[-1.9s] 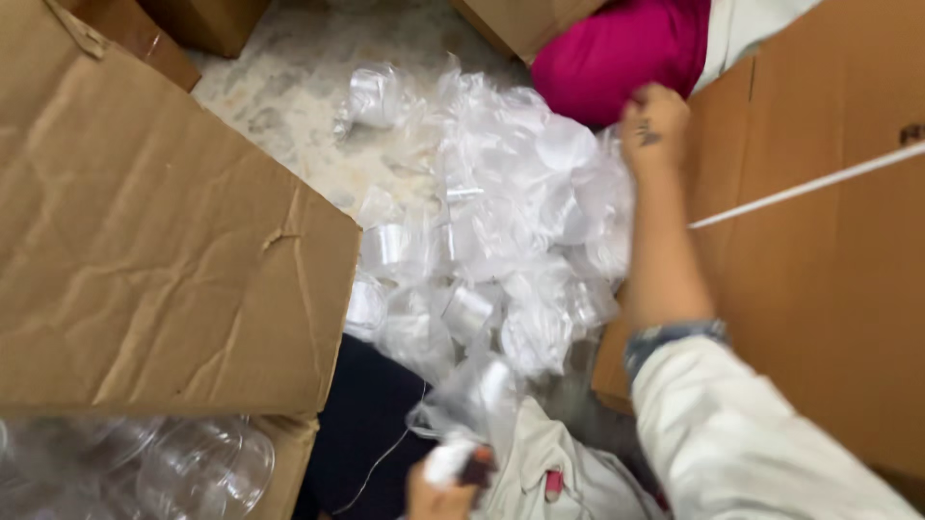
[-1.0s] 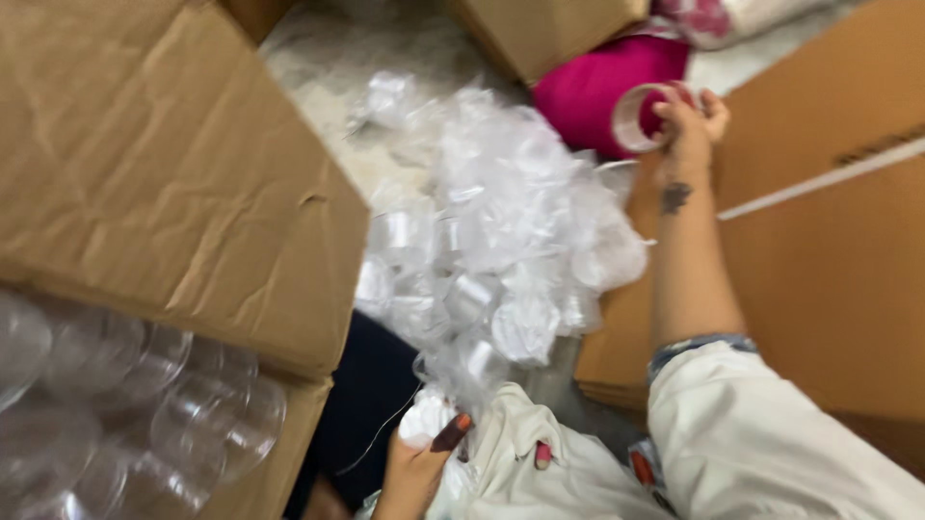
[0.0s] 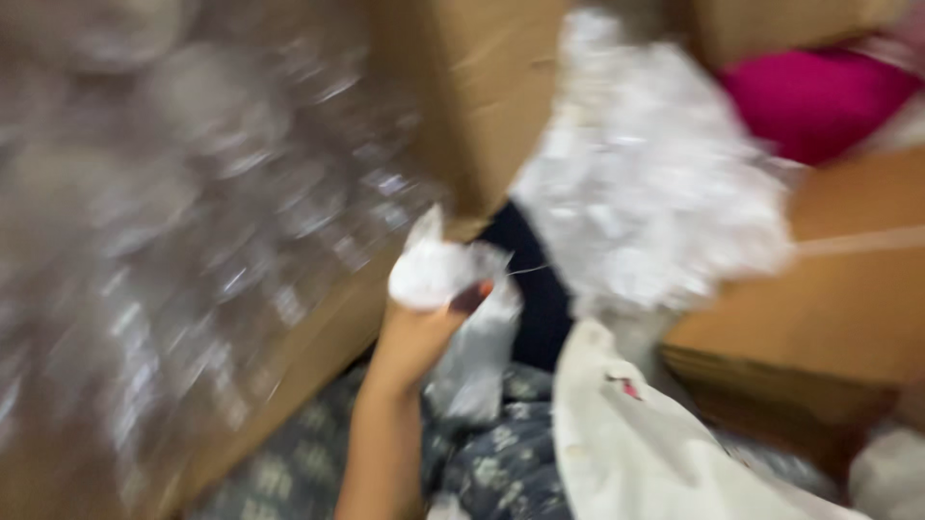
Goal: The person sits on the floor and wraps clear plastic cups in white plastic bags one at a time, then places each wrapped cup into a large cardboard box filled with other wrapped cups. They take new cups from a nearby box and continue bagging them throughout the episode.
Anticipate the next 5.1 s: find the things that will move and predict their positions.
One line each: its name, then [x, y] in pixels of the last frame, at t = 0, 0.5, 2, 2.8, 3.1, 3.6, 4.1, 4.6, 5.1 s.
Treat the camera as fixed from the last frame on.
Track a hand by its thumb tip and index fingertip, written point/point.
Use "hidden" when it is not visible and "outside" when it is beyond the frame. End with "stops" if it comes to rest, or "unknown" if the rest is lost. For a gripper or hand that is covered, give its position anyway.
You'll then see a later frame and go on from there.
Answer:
bundle of white plastic bags: [465, 325] [380, 372] [376, 387] [332, 427] [344, 432] [364, 414] [373, 421] [363, 417] [373, 413]
clear plastic cup: hidden [270, 284] [270, 284] [270, 284] [270, 284] [257, 290] [450, 313] hidden hidden
thin translucent plastic bag: hidden [406, 332] [403, 354] [340, 383] [267, 385] [286, 355] [414, 314] hidden hidden
left hand: [484, 291]/[470, 268] [322, 327]/[294, 312] [328, 345]/[314, 329] [242, 416]/[194, 393] [190, 398]/[164, 424] [223, 373]/[178, 385] [310, 357]/[284, 319] [342, 363]/[302, 317] [338, 347]/[310, 329]
right hand: [712, 153]/[728, 65] [372, 288]/[369, 275] [354, 329]/[353, 317] [336, 289]/[327, 269] [247, 322]/[229, 304] [281, 307]/[261, 302] [387, 256]/[370, 255] [493, 257]/[484, 236] [376, 312]/[362, 268]

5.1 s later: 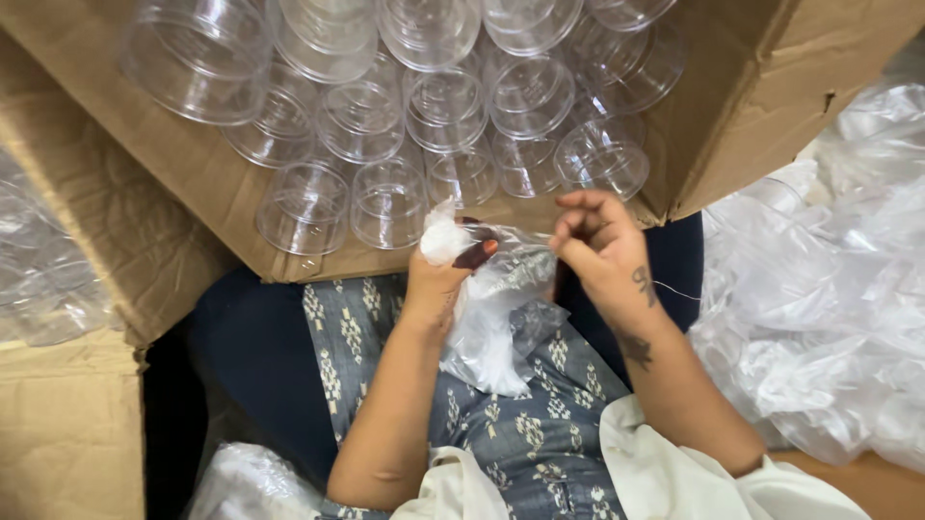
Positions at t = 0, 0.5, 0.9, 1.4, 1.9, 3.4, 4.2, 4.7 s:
bundle of white plastic bags: [484, 318] [490, 324] [491, 323] [491, 324] [489, 325] [458, 319] [469, 333] [469, 335]
clear plastic cup: hidden hidden hidden hidden hidden hidden [460, 178] [474, 197]
clear plastic cup: [601, 160] [601, 160] [601, 160] [601, 160] [601, 160] [601, 160] [601, 160] [556, 178]
thin translucent plastic bag: [517, 267] [523, 302] [525, 293] [521, 295] [521, 303] [453, 231] [863, 316] [763, 229]
left hand: [494, 248]/[479, 221] [503, 255]/[500, 246] [498, 250]/[497, 242] [505, 255]/[502, 241] [493, 246]/[494, 239] [414, 226]/[415, 216] [465, 251]/[413, 191] [452, 248]/[428, 197]
right hand: [547, 239]/[559, 196] [525, 254]/[537, 218] [520, 260]/[535, 225] [522, 247]/[530, 259] [522, 253]/[525, 255] [485, 185]/[472, 172] [741, 184]/[771, 166] [519, 218]/[581, 141]

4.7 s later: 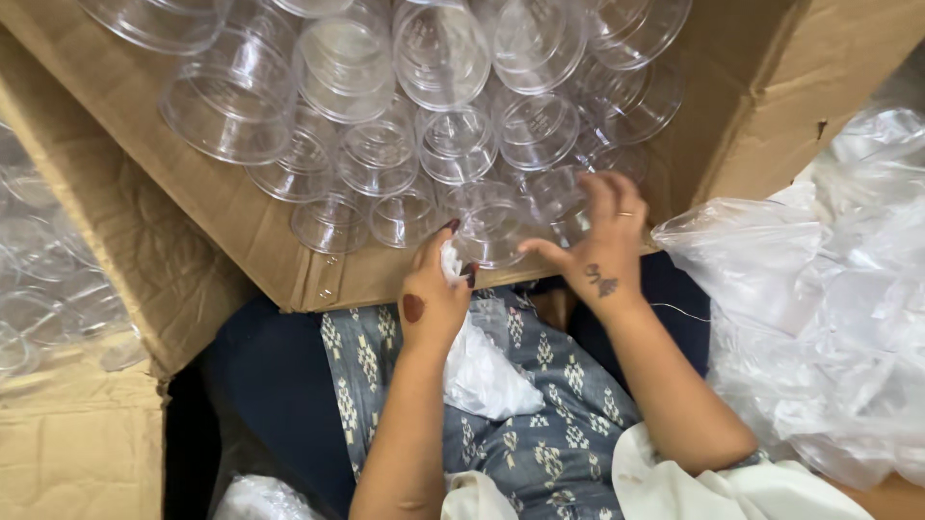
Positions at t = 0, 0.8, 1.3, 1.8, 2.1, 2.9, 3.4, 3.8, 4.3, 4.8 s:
bundle of white plastic bags: [481, 361] [487, 348] [489, 349] [491, 353] [491, 352] [471, 345] [483, 359] [488, 352] [494, 335] [502, 345]
clear plastic cup: [484, 225] [477, 217] [477, 217] [477, 217] [477, 217] [477, 217] [472, 227] [566, 313] [775, 338] hidden
thin translucent plastic bag: hidden [501, 298] [510, 310] [508, 315] [514, 312] [498, 301] [481, 287] [572, 287] [768, 324] hidden
left hand: [463, 274]/[440, 226] [494, 271]/[483, 252] [494, 278]/[486, 263] [493, 279]/[488, 260] [493, 275]/[490, 260] [434, 268]/[434, 251] [441, 264]/[440, 232] [483, 279]/[473, 247] [493, 277]/[490, 241] [523, 292]/[515, 268]
right hand: [529, 244]/[587, 171] [512, 274]/[523, 259] [511, 273]/[509, 261] [509, 282]/[513, 265] [514, 276]/[519, 286] [555, 244]/[564, 249] [517, 245]/[529, 240] [628, 231]/[617, 236] [773, 302]/[796, 286] [613, 305]/[621, 262]

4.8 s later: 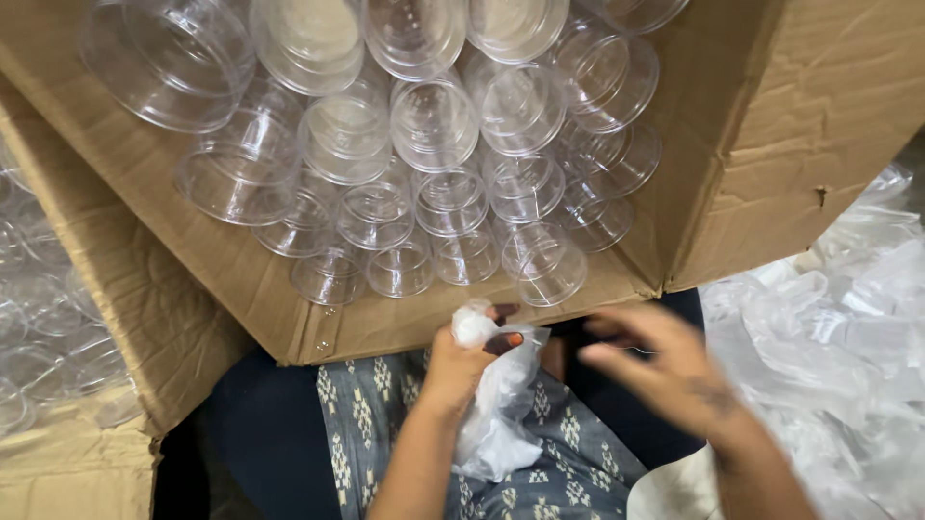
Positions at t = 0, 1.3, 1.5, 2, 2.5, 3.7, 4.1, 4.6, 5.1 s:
bundle of white plastic bags: [496, 397] [493, 410] [496, 411] [499, 412] [507, 396] [514, 370] [499, 360] [517, 386] [520, 404]
clear plastic cup: [543, 263] [543, 263] [543, 263] [543, 263] [552, 306] [853, 390] hidden hidden hidden
thin translucent plastic bag: hidden [509, 376] [521, 371] [521, 382] [557, 335] [852, 381] hidden hidden hidden
left hand: [515, 343]/[507, 318] [492, 336]/[497, 330] [504, 337]/[504, 333] [498, 330]/[502, 333] [504, 281]/[495, 275] [530, 329]/[528, 273] [464, 324]/[472, 263] [502, 329]/[509, 310] [518, 333]/[510, 314]
right hand: [603, 356]/[610, 313] [532, 351]/[526, 326] [537, 335]/[533, 344] [550, 340]/[543, 326] [596, 266]/[607, 282] [871, 355]/[916, 327] [498, 400]/[497, 374] [507, 412]/[489, 393] [532, 352]/[537, 321]

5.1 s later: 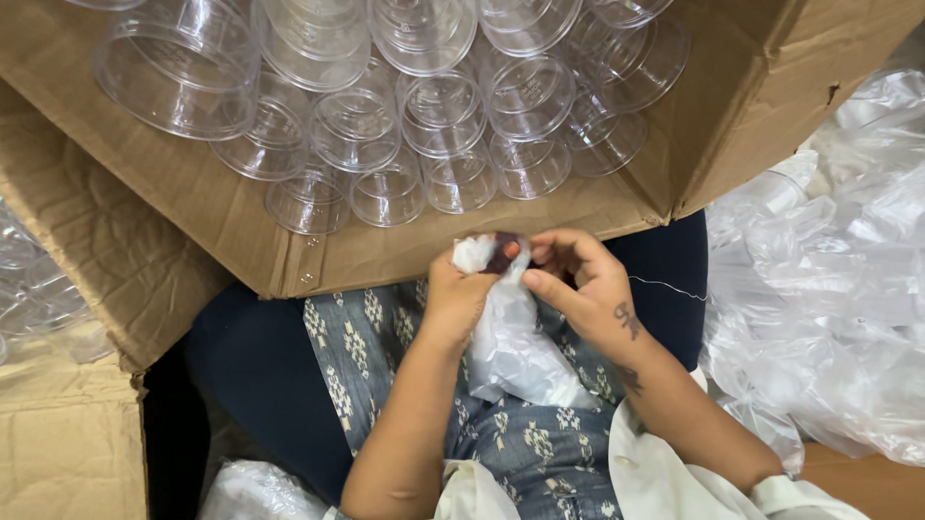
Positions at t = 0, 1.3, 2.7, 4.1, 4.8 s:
bundle of white plastic bags: [513, 332] [511, 339] [478, 299] [502, 321] [504, 319]
thin translucent plastic bag: [516, 282] [516, 281] [566, 268] hidden hidden
left hand: [513, 261]/[505, 242] [477, 262]/[478, 249] [485, 251]/[474, 220] [516, 259]/[507, 227] [505, 247]/[504, 231]
right hand: [528, 281]/[534, 249] [544, 247]/[539, 256] [613, 169]/[603, 190] [544, 256]/[545, 223] [526, 242]/[524, 246]

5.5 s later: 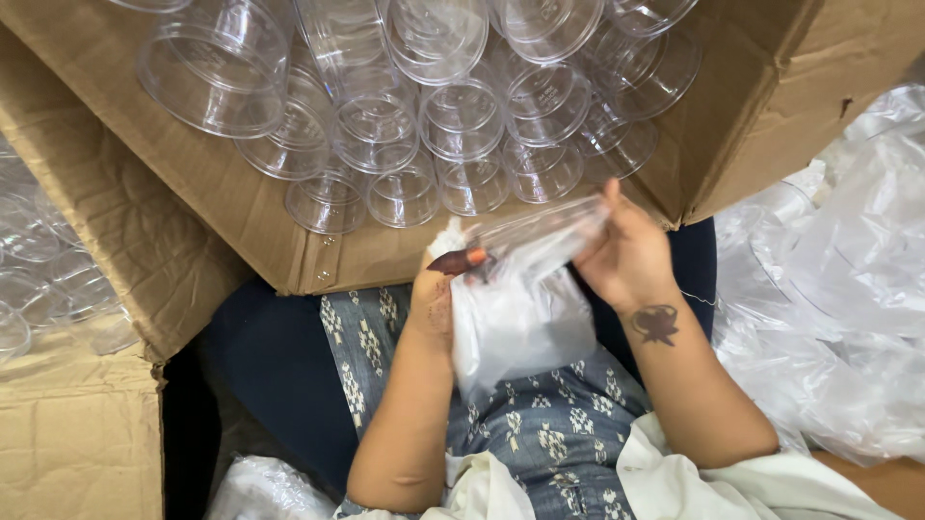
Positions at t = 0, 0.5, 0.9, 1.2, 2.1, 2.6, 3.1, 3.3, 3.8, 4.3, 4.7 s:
bundle of white plastic bags: [517, 321] [491, 301] [492, 302] [490, 305] [496, 291] [507, 321] [515, 323] stops
clear plastic cup: [462, 121] [457, 115] [468, 128] [476, 206] [921, 429] hidden hidden hidden hidden hidden hidden
thin translucent plastic bag: [535, 253] [462, 203] [475, 219] [476, 234] [920, 407] hidden hidden hidden hidden hidden hidden
left hand: [456, 253]/[469, 227] [426, 191]/[419, 164] [438, 198]/[429, 167] [439, 212]/[425, 175] [495, 236]/[472, 175] [512, 243]/[503, 227] [509, 250]/[507, 242] [493, 229]/[496, 245] [517, 250]/[493, 237] [508, 248]/[508, 234] [494, 229]/[486, 238]
right hand: [605, 191]/[601, 218] [464, 138]/[493, 85] [499, 166]/[503, 133] [512, 176]/[519, 149] [853, 230]/[850, 232] [548, 242]/[551, 232] [539, 244]/[535, 242] [543, 239]/[540, 250] [538, 246]/[532, 223] [533, 253]/[533, 259] [542, 253]/[551, 249]

